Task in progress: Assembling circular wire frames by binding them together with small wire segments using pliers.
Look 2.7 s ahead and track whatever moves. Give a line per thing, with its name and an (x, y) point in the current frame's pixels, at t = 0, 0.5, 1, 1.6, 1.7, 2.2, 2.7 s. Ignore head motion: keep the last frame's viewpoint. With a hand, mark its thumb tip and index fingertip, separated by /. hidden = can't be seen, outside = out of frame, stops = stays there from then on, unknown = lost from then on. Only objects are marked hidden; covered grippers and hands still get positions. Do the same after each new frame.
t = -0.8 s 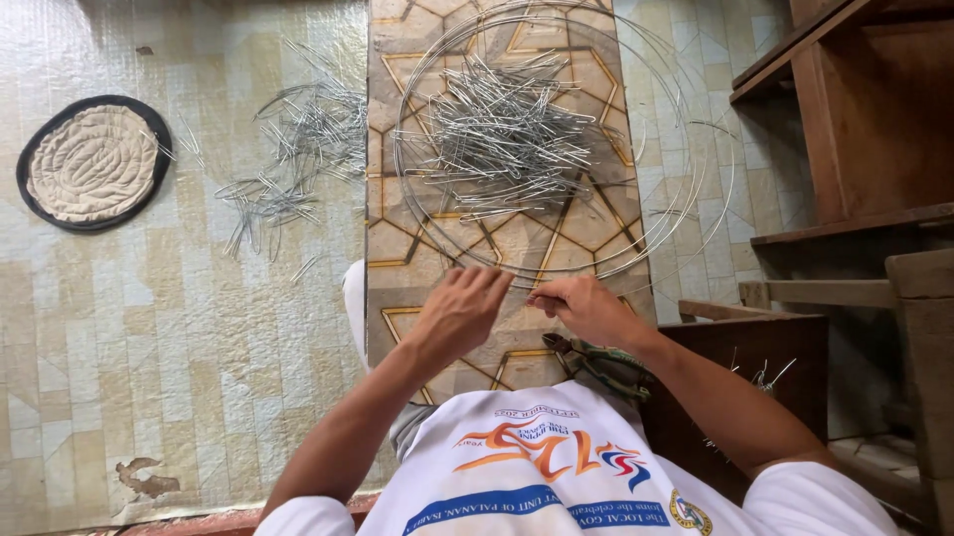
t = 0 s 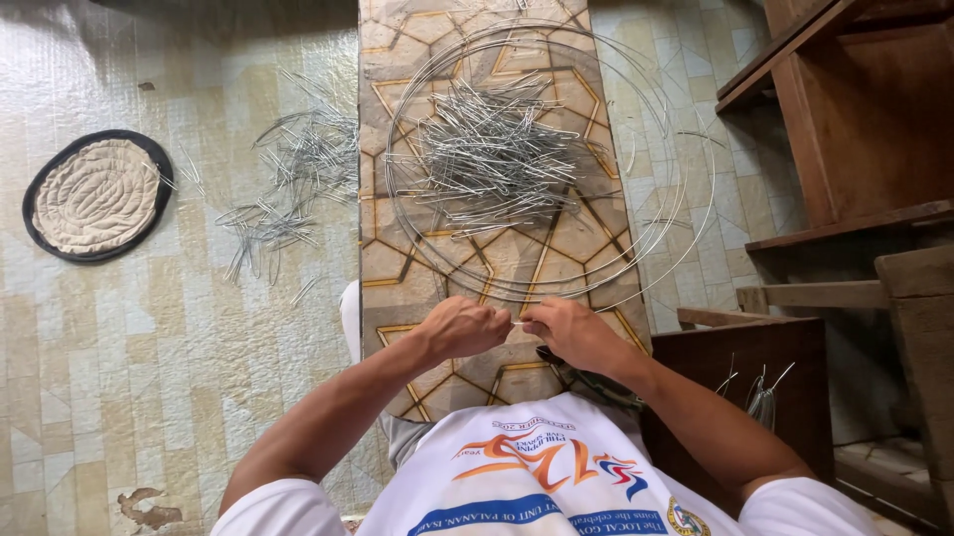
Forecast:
left hand: (504, 331)/(491, 328) (516, 330)/(506, 328) (511, 336)/(504, 333) (507, 327)/(514, 327) (508, 328)/(517, 327) (514, 333)/(502, 327) (511, 324)/(497, 323)
right hand: (524, 326)/(525, 327) (535, 327)/(537, 328) (534, 335)/(537, 337) (539, 322)/(526, 318) (540, 323)/(527, 319) (555, 318)/(539, 318) (534, 323)/(537, 319)

